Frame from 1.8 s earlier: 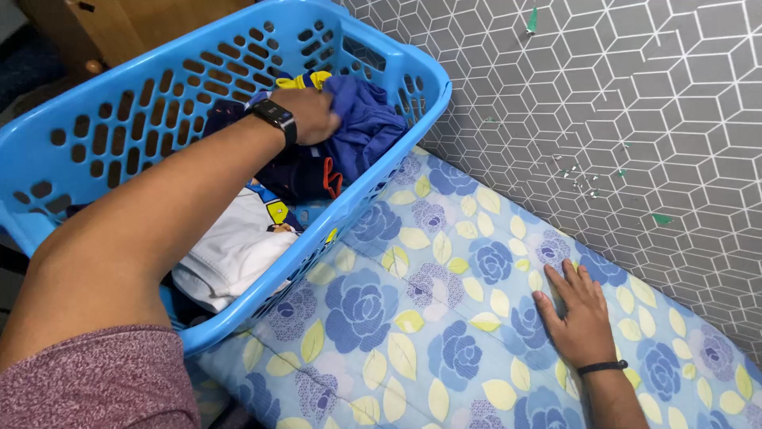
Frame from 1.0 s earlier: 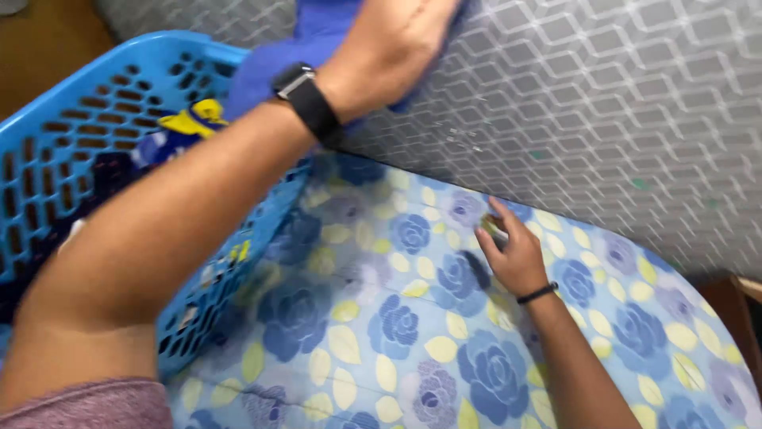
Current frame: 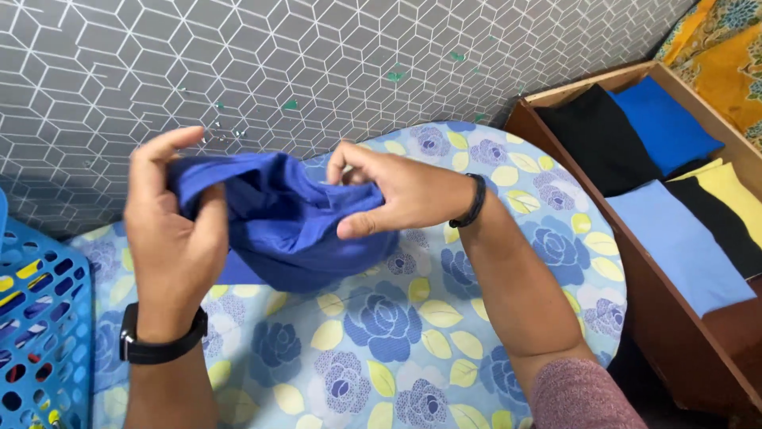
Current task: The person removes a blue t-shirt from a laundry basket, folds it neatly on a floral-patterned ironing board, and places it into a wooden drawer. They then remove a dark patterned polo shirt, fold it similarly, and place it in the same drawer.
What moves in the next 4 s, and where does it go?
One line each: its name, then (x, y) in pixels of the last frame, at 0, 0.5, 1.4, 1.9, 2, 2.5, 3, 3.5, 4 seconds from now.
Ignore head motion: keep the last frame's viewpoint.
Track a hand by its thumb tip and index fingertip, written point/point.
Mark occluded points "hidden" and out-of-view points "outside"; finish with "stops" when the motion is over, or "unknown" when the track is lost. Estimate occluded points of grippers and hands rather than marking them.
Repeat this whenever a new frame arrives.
blue t-shirt: (286, 220) (310, 198) (279, 201) (285, 201) (291, 199) (308, 217) (309, 219) (292, 233) (337, 225)
left hand: (207, 182)/(197, 134) (281, 223)/(214, 156) (130, 164)/(107, 147) (333, 237)/(322, 223) (342, 243)/(325, 233) (302, 207)/(306, 209) (282, 211)/(298, 198) (204, 192)/(230, 178) (320, 205)/(320, 192)
right hand: (341, 234)/(335, 189) (359, 124)/(348, 118) (355, 156)/(383, 171) (340, 140)/(342, 162) (346, 129)/(349, 151) (367, 138)/(417, 173) (358, 139)/(378, 134) (321, 233)/(299, 202) (390, 107)/(377, 108)

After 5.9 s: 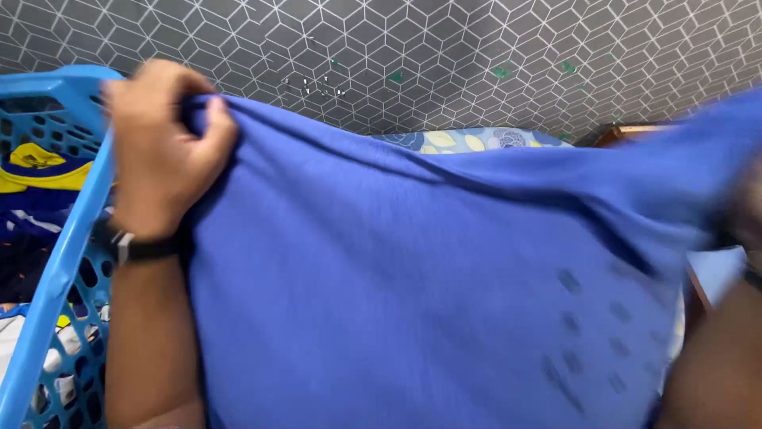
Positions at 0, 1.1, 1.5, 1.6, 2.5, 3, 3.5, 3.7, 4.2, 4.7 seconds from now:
blue t-shirt: (429, 280) (389, 294) (393, 312) (393, 312) (384, 299) (387, 302) (403, 297) (405, 298) (410, 301) (404, 304)
left hand: (184, 88)/(176, 75) (219, 415)/(205, 412) (218, 413)/(175, 376) (233, 367)/(196, 334) (227, 166)/(223, 167) (321, 175)/(313, 166) (465, 231)/(472, 212) (464, 231)/(469, 213) (465, 231)/(470, 212) (462, 224)/(466, 201)
right hand: (659, 134)/(646, 145) (621, 391)/(607, 363) (622, 357)/(646, 335) (603, 295)/(627, 268) (552, 147)/(552, 150) (538, 188)/(554, 175) (551, 207)/(556, 204) (558, 212)/(559, 203) (575, 196)/(584, 189) (584, 214)/(597, 208)

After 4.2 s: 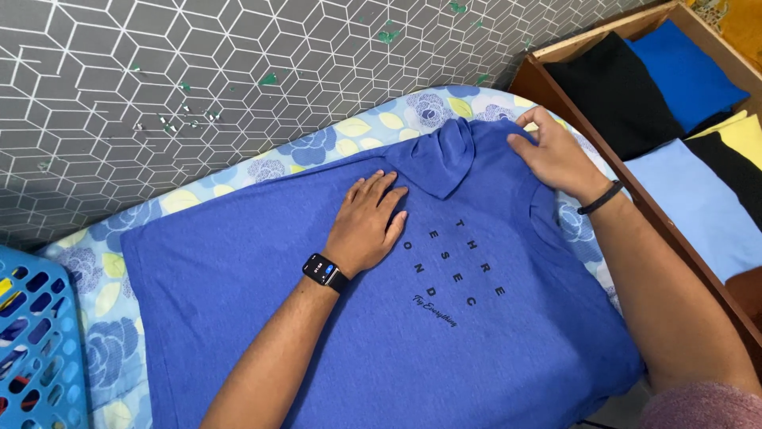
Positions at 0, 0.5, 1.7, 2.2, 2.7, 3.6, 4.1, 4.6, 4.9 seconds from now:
blue t-shirt: (375, 292) (370, 296) (361, 296) (363, 297) (372, 291) (353, 309) (356, 301) (354, 291) (350, 295)
left hand: (405, 213)/(405, 190) (400, 205)/(398, 177) (401, 196)/(392, 158) (260, 217)/(251, 186) (113, 242)/(94, 252) (296, 225)/(259, 198) (301, 230)/(272, 200) (382, 195)/(381, 182) (407, 140)/(402, 112)
right hand: (510, 138)/(517, 127) (524, 154)/(535, 144) (472, 105)/(484, 102) (464, 92)/(486, 99) (466, 102)/(474, 96) (318, 238)/(307, 207) (438, 132)/(446, 110) (425, 87)/(442, 93) (438, 97)/(434, 80)

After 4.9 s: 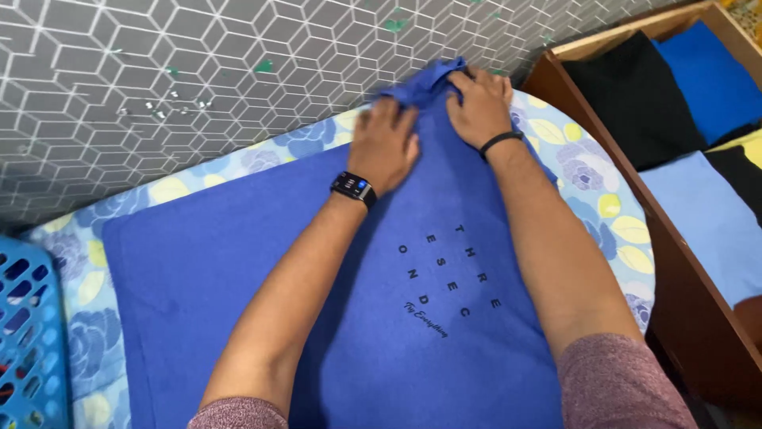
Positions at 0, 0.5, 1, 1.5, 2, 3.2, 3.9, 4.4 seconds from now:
blue t-shirt: (351, 292) (345, 286) (355, 298) (361, 318) (366, 342) (388, 321) (389, 316) (382, 330)
left hand: (416, 138)/(411, 109) (268, 185)/(263, 158) (164, 215)/(170, 193) (120, 262)/(121, 255) (110, 368)/(127, 349) (419, 241)/(432, 206) (414, 242)/(425, 208) (191, 274)/(176, 280)
right hand: (450, 96)/(447, 78) (451, 88)/(465, 81) (457, 71)/(455, 72) (525, 103)/(502, 105) (568, 177)/(550, 172) (580, 257)/(547, 241) (513, 165)/(537, 160) (542, 163)/(541, 167)

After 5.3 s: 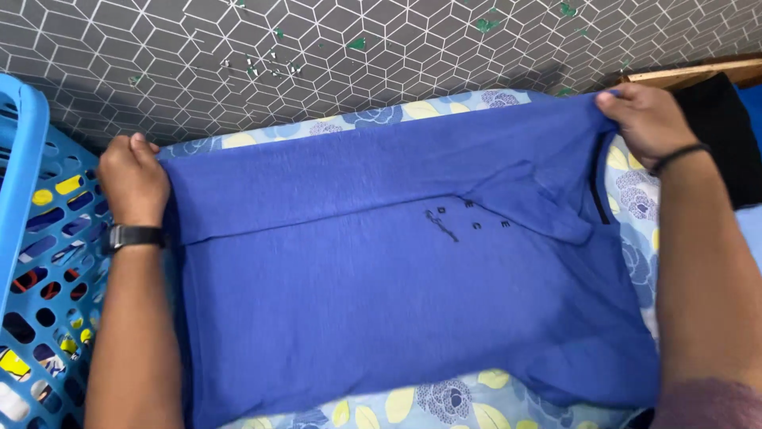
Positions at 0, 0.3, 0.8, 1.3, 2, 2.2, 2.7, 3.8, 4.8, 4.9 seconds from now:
blue t-shirt: (405, 250) (399, 244) (401, 247) (404, 244) (412, 241) (405, 239) (410, 235) (406, 242) (398, 229) (399, 229)
left hand: (138, 138)/(153, 152) (140, 133)/(142, 143) (267, 134)/(255, 125) (488, 184)/(500, 151) (475, 236)/(491, 213) (471, 236)/(487, 218) (489, 232)/(492, 224) (492, 235)/(493, 230) (485, 238)/(500, 230) (483, 237)/(499, 232)
right hand: (599, 98)/(597, 103) (560, 87)/(562, 98) (513, 162)/(527, 150) (520, 199)/(523, 169) (542, 171)/(549, 153) (544, 181)/(551, 156) (541, 252)/(544, 222) (556, 203)/(568, 203) (531, 246)/(543, 219) (547, 257)/(552, 229)

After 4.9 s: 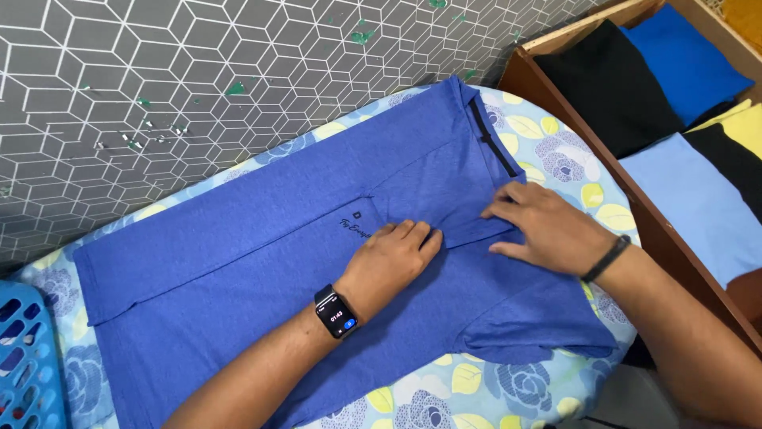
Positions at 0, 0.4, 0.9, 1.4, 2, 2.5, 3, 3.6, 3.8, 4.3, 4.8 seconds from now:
blue t-shirt: (339, 262) (346, 262) (346, 268) (349, 265) (336, 281) (334, 285) (335, 289) (318, 256) (314, 237) (295, 228) (296, 228)
left hand: (422, 248)/(437, 238) (405, 211)/(427, 191) (374, 148)/(375, 111) (404, 183)/(392, 141) (133, 312)/(108, 283) outside outside (142, 370)/(140, 369) (114, 328)/(124, 326) (99, 294)/(100, 286) (192, 285)/(190, 265)
right hand: (490, 248)/(488, 219) (500, 177)/(493, 170) (444, 89)/(454, 78) (408, 156)/(407, 116) (415, 152)/(417, 120) (536, 268)/(571, 275) (553, 319)/(580, 328) (544, 175)/(526, 190) (515, 135)/(501, 153) (456, 112)/(444, 112) (480, 142)/(498, 137)

